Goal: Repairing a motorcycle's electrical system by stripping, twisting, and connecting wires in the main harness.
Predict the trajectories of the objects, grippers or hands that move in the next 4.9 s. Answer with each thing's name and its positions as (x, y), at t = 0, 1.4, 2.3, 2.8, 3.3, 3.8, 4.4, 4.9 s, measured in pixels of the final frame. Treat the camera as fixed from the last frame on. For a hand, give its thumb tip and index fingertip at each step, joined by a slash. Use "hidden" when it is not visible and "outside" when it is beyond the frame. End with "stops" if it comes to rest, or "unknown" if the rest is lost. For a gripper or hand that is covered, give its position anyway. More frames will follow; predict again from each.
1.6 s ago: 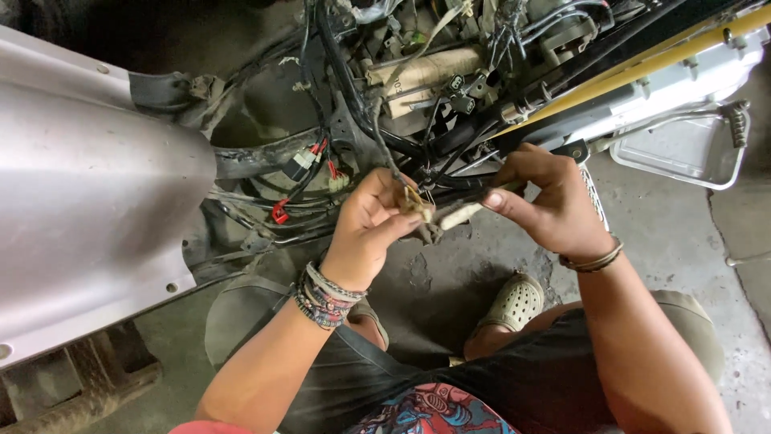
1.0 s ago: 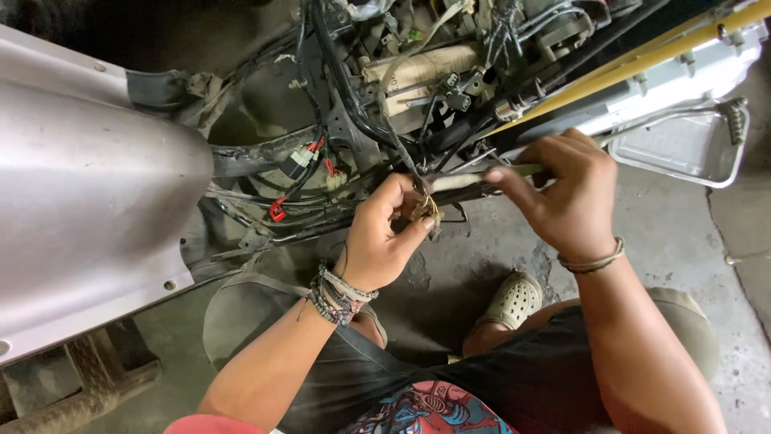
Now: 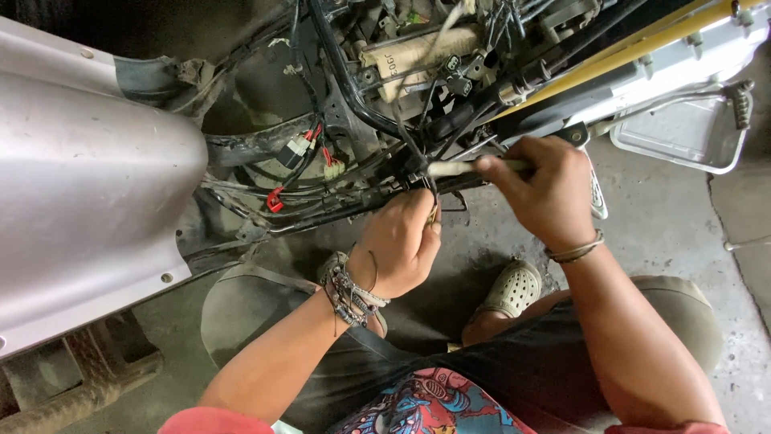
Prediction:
pale cleaning toothbrush: (473, 166) (487, 175) (461, 181) (474, 182) (469, 192) (468, 204) (512, 155) (465, 199)
grey sleeved harness cable: (398, 102) (416, 102) (397, 102) (408, 100) (426, 120) (424, 125) (415, 120) (399, 116)
left hand: (434, 225)/(437, 223) (438, 215)/(450, 239) (427, 203)/(442, 226) (437, 215)/(450, 231) (450, 232)/(451, 248) (431, 236)/(433, 249) (436, 232)/(452, 234) (405, 205)/(437, 205)
right hand: (478, 165)/(504, 171) (486, 181)/(501, 181) (458, 177)/(481, 181) (465, 186)/(491, 185) (473, 190)/(508, 187) (466, 200)/(504, 212) (519, 157)/(522, 190) (487, 188)/(470, 189)

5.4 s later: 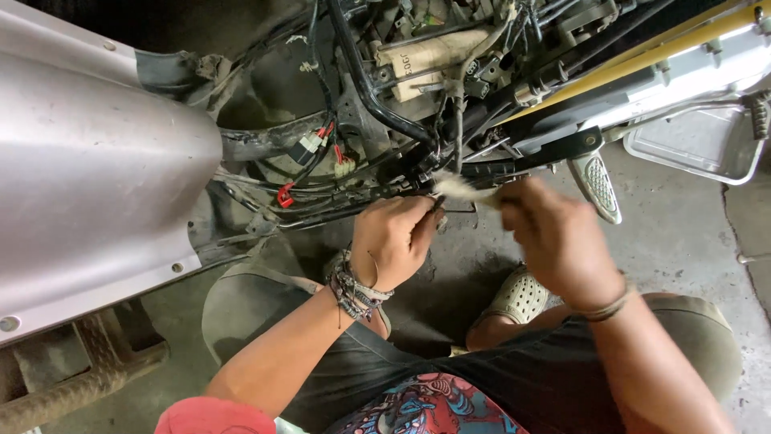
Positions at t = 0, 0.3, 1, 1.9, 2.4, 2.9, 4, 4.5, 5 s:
pale cleaning toothbrush: (481, 197) (518, 177) (490, 184) (487, 191) (461, 218) (491, 175) (471, 207) (479, 181) (383, 160)
grey sleeved harness cable: (459, 121) (478, 121) (470, 118) (470, 117) (449, 108) (434, 107) (442, 113) (396, 105) (389, 101)
left hand: (435, 205)/(434, 217) (436, 212)/(437, 211) (427, 209)/(429, 209) (430, 210)/(431, 211) (431, 217)/(436, 215) (431, 206)/(438, 220) (428, 219)/(421, 233) (397, 190)/(410, 192) (359, 159)/(379, 178)
right hand: (502, 209)/(493, 203) (531, 199)/(526, 191) (496, 211)/(495, 216) (489, 212)/(490, 220) (479, 219)/(475, 232) (500, 188)/(508, 198) (484, 201)/(494, 210) (493, 193)/(486, 182) (406, 170)/(394, 154)

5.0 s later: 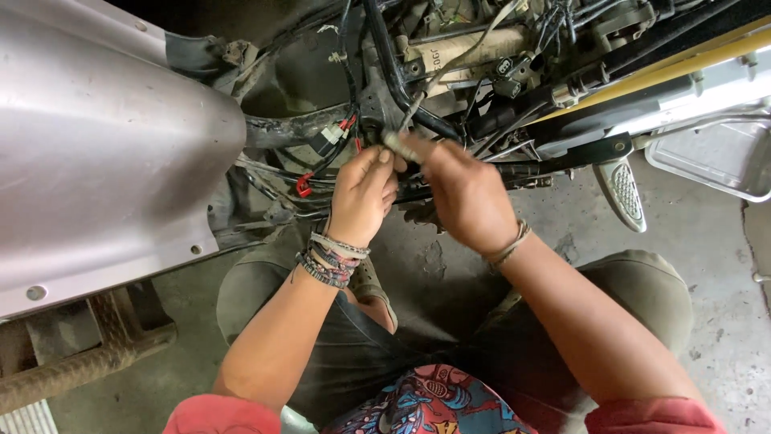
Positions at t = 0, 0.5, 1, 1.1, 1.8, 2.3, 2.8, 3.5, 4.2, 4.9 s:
pale cleaning toothbrush: (412, 153) (414, 101) (404, 66) (393, 74) (379, 110) (410, 57) (487, 31) (443, 52) (410, 49) (418, 42)
grey sleeved harness cable: (422, 94) (425, 60) (381, 60) (415, 29) (412, 48) (392, 75) (395, 40) (409, 45) (424, 24) (436, 17)
left hand: (387, 151)/(406, 170) (370, 123)/(384, 150) (350, 96)/(372, 115) (350, 98)/(373, 116) (353, 113)/(375, 131) (357, 114)/(377, 133) (364, 105)/(366, 100) (358, 59)/(372, 77) (350, 55)/(371, 72) (351, 59)/(370, 78)
right hand: (435, 164)/(424, 147) (432, 123)/(409, 72) (392, 114)/(375, 54) (395, 110)/(377, 52) (419, 106)/(395, 64) (431, 98)/(400, 59) (493, 58)/outside (446, 86)/(444, 41) (440, 81)/(428, 37) (431, 84)/(418, 46)

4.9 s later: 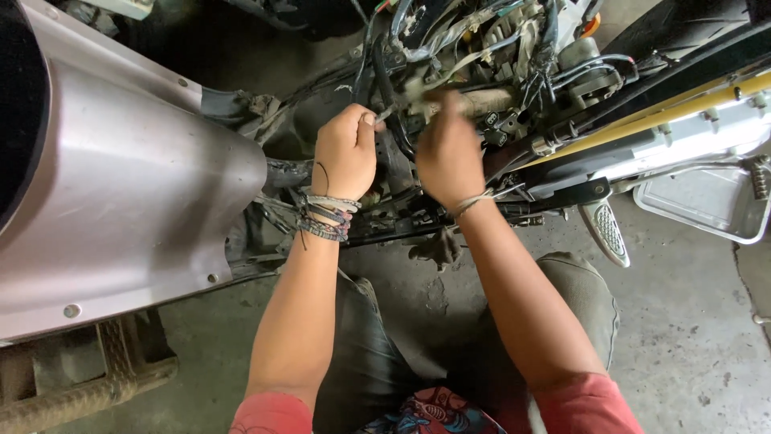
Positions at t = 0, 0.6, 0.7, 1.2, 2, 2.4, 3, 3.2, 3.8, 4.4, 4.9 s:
pale cleaning toothbrush: (419, 102) (414, 101) (408, 114) (411, 104) (421, 100) (429, 94) (437, 91) (403, 114) (434, 101) (412, 114) (413, 115)
grey sleeved harness cable: (434, 83) (433, 85) (429, 87) (428, 81) (402, 101) (409, 93) (414, 89) (424, 82) (411, 86) (426, 86) (435, 88)
left hand: (363, 115)/(378, 130) (375, 121)/(380, 129) (374, 119)/(381, 127) (371, 118)/(379, 121) (370, 118)/(377, 123) (367, 115)/(378, 120) (365, 113)/(378, 120) (366, 117)/(377, 121) (365, 120)/(354, 143) (361, 121)/(377, 145) (369, 125)/(379, 148)
right hand: (430, 136)/(419, 106) (435, 125)/(422, 99) (430, 128)/(412, 105) (426, 127)/(413, 97) (434, 128)/(422, 98) (436, 125)/(428, 93) (437, 117)/(433, 86) (424, 129)/(411, 100) (435, 126)/(433, 92) (424, 144)/(410, 106) (432, 133)/(417, 103)

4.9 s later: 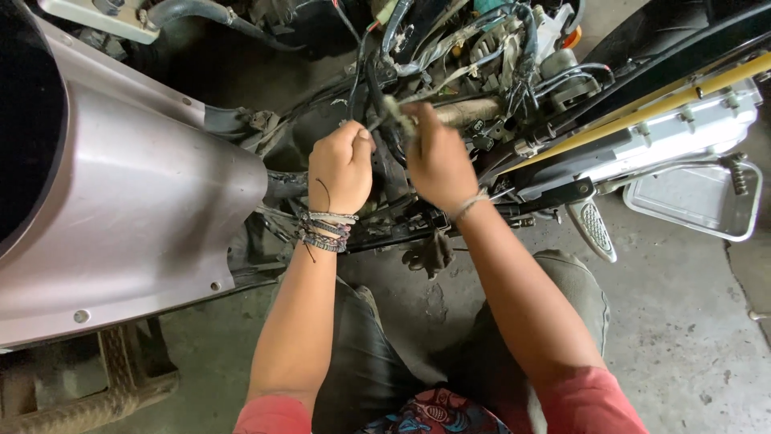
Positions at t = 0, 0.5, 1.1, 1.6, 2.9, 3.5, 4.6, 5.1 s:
pale cleaning toothbrush: (404, 122) (418, 92) (465, 63) hidden (491, 26) (459, 62) (479, 43) (448, 62)
grey sleeved harness cable: (422, 95) (397, 106) (412, 95) (414, 95) (409, 91) (406, 88) (407, 90) (398, 95)
left hand: (361, 132)/(371, 153) (368, 129)/(378, 154) (362, 121)/(358, 148) (359, 123)/(358, 146) (346, 108)/(355, 138) (343, 109)/(350, 125) (348, 119)/(364, 126) (342, 118)/(353, 137)
right hand: (421, 138)/(407, 110) (437, 134)/(429, 106) (493, 89)/(470, 81) (500, 89)/(488, 82) (508, 52)/(482, 31) (488, 85)/(460, 57) (504, 53)/(491, 51) (463, 72)/(462, 74)

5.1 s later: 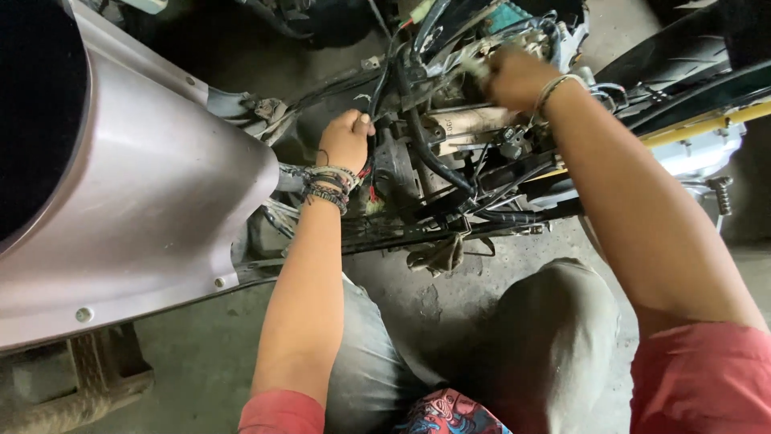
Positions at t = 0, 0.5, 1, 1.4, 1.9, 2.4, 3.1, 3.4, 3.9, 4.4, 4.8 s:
pale cleaning toothbrush: (479, 69) (494, 61) (488, 63) (490, 59) (464, 87) (461, 81) (496, 51) (491, 58) (474, 67) (451, 92) (484, 68)
grey sleeved harness cable: (422, 96) (420, 94) (425, 95) (424, 96) (422, 99) (420, 99) (426, 100) (427, 99) (424, 101) (416, 112) (426, 105)
right hand: (495, 81)/(491, 82) (506, 80)/(503, 90) (485, 76)/(493, 92) (494, 80)/(494, 91) (483, 88)/(479, 95) (499, 86)/(483, 91) (522, 67)/(519, 76) (501, 80)/(498, 89) (491, 86)/(485, 99) (469, 93)/(468, 107) (488, 81)/(483, 80)

